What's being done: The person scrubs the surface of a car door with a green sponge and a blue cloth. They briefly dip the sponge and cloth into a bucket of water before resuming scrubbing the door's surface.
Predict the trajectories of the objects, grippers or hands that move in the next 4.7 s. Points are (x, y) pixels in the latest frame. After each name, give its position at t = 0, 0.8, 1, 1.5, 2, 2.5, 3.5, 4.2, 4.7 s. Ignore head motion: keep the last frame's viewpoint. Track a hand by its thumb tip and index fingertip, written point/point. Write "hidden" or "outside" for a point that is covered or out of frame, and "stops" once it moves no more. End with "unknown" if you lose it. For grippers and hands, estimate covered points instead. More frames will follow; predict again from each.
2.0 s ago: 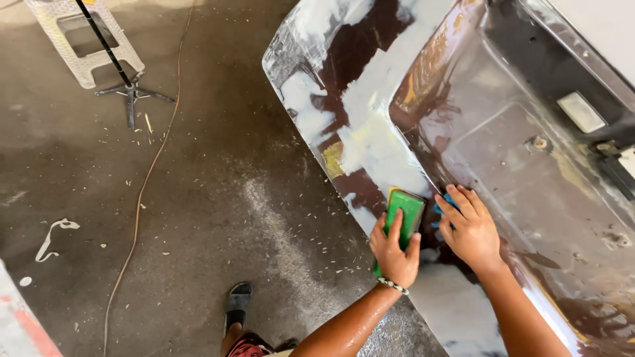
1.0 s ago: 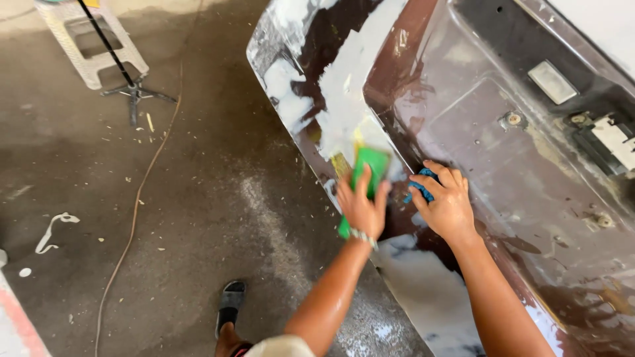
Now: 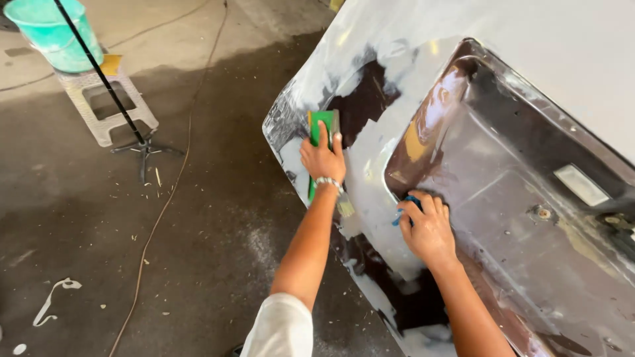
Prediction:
green sanding sponge with sandpaper: (321, 154) (340, 159) (337, 163) (341, 164) (332, 165) (339, 153) (397, 178) (370, 183) (375, 163)
blue cloth: (407, 207) (399, 199) (367, 162) (314, 155) (313, 90) (358, 72) (372, 92) (377, 108) (384, 111)
left hand: (339, 135)/(321, 123) (357, 161)/(338, 137) (352, 169)/(347, 148) (316, 152)/(325, 153) (322, 105)/(306, 107) (370, 79)/(378, 66) (412, 85)/(415, 90) (383, 119)/(425, 112) (417, 109)/(424, 116)
right hand: (406, 216)/(402, 207) (405, 191)/(406, 182) (361, 158)/(374, 153) (329, 169)/(343, 148) (316, 157)/(332, 140) (339, 144)/(356, 132) (414, 168)/(436, 180) (392, 175)/(411, 190) (399, 156)/(421, 167)

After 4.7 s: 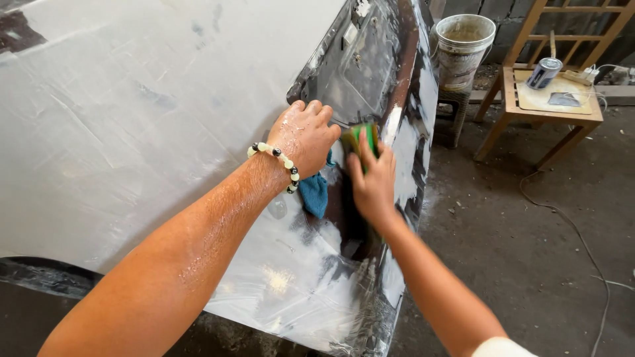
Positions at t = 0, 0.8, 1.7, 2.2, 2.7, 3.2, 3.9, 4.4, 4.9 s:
green sanding sponge with sandpaper: (367, 177) (357, 197) (371, 158) (368, 181) (365, 200) (385, 167) (383, 193) (391, 187) (371, 215)
blue cloth: (316, 188) (317, 188) (320, 188) (321, 195) (324, 204) (325, 201) (326, 222) (332, 227) (333, 215)
left hand: (317, 148)/(322, 141) (321, 142)/(322, 130) (326, 159)/(327, 136) (329, 159)/(336, 134) (329, 160)/(336, 125) (331, 157)/(339, 123) (339, 185)/(345, 160) (340, 188)/(342, 167) (339, 173)/(346, 138)
right hand: (353, 158)/(364, 132) (342, 168)/(353, 138) (356, 136)/(366, 111) (356, 153)/(371, 128) (355, 174)/(366, 148) (371, 145)/(383, 124) (370, 163)/(384, 141) (377, 157)/(393, 136) (361, 188)/(375, 159)

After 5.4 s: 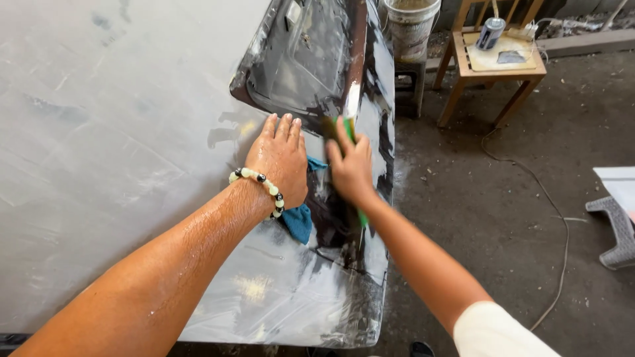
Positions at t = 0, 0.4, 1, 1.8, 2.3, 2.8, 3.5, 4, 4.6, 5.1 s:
green sanding sponge with sandpaper: (346, 171) (358, 165) (344, 216) (357, 165) (340, 193) (338, 160) (329, 160) (347, 124) (328, 148) (341, 109)
right hand: (330, 146)/(339, 118) (340, 142)/(352, 119) (328, 189)/(336, 159) (346, 137)/(366, 122) (336, 211)/(346, 179) (330, 169)/(340, 139) (323, 163)/(334, 137) (337, 132)/(350, 109) (323, 155)/(334, 129) (329, 119)/(342, 96)

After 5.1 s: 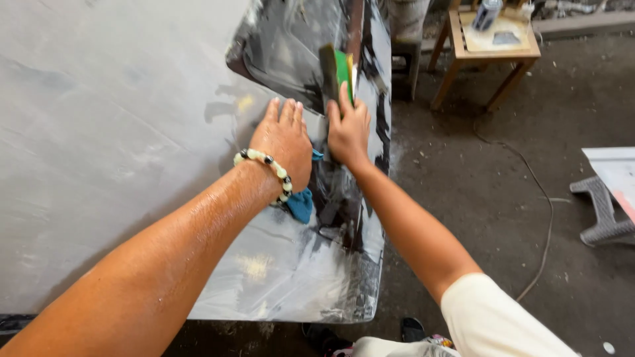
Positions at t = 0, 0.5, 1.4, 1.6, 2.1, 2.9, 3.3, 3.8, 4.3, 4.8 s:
green sanding sponge with sandpaper: (340, 99) (337, 120) (345, 143) (362, 123) (357, 140) (369, 128) (367, 125) (368, 131) (339, 155) (342, 121)
left hand: (303, 161)/(304, 123) (301, 166)/(304, 127) (302, 169)/(309, 138) (300, 170)/(310, 139) (299, 170)/(308, 140) (304, 173)/(312, 144) (307, 170)/(314, 143) (306, 172)/(315, 142) (305, 170)/(312, 133) (307, 167)/(310, 129)
right hand: (328, 109)/(341, 86) (330, 125)/(343, 104) (338, 148)/(350, 124) (353, 123)/(370, 110) (351, 160)/(365, 138) (359, 145)/(368, 127) (361, 134)/(370, 117) (360, 139)/(370, 120) (336, 176)/(346, 148) (333, 141)/(343, 114)

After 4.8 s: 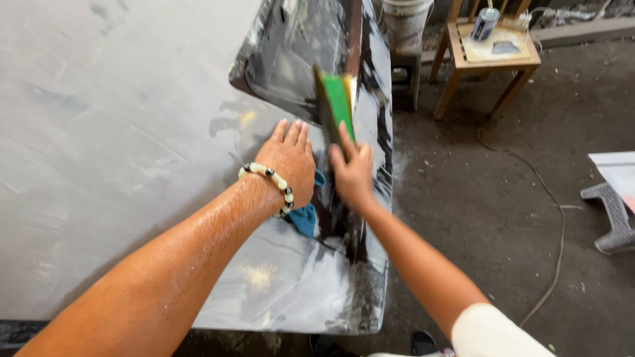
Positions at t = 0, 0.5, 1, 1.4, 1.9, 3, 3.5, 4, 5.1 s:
green sanding sponge with sandpaper: (339, 131) (345, 129) (338, 158) (349, 165) (360, 153) (358, 177) (372, 188) (369, 209) (357, 213)
blue cloth: (305, 213) (307, 221) (309, 218) (307, 214) (304, 215) (308, 223) (311, 225) (310, 227) (318, 253)
left hand: (304, 178)/(307, 139) (305, 177)/(305, 135) (305, 176)/(306, 132) (303, 175)/(309, 137) (303, 176)/(307, 139) (303, 183)/(307, 145) (310, 186)/(317, 149) (307, 194)/(315, 160) (321, 221)/(332, 201)
right hand: (331, 150)/(340, 123) (336, 143)/(349, 120) (332, 179)/(343, 152) (340, 186)/(350, 160) (350, 163)/(361, 142) (349, 187)/(360, 170) (362, 207)/(375, 184) (368, 199)/(375, 187) (351, 179)/(362, 163)

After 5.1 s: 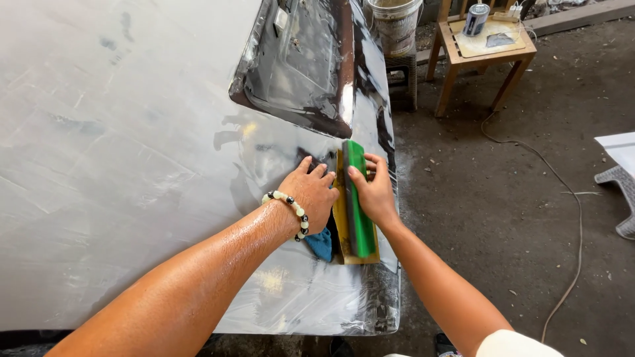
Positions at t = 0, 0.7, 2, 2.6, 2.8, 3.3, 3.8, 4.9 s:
green sanding sponge with sandpaper: (358, 202) (350, 218) (352, 205) (363, 210) (361, 212) (386, 205) (381, 186) (371, 200)
blue cloth: (319, 241) (318, 241) (324, 239) (327, 238) (322, 241) (315, 233) (312, 229) (315, 236)
left hand: (322, 210)/(332, 191) (322, 212)/(332, 186) (332, 225)/(330, 171) (328, 213)/(343, 186) (324, 213)/(338, 182) (315, 198)/(329, 163) (315, 193)/(328, 161) (318, 202)/(327, 169)
right hand: (350, 169)/(362, 153) (347, 183)/(371, 180) (344, 178)/(365, 160) (348, 184)/(358, 160) (347, 187)/(355, 162) (365, 178)/(369, 154) (370, 150)/(375, 142) (358, 156)/(362, 141)

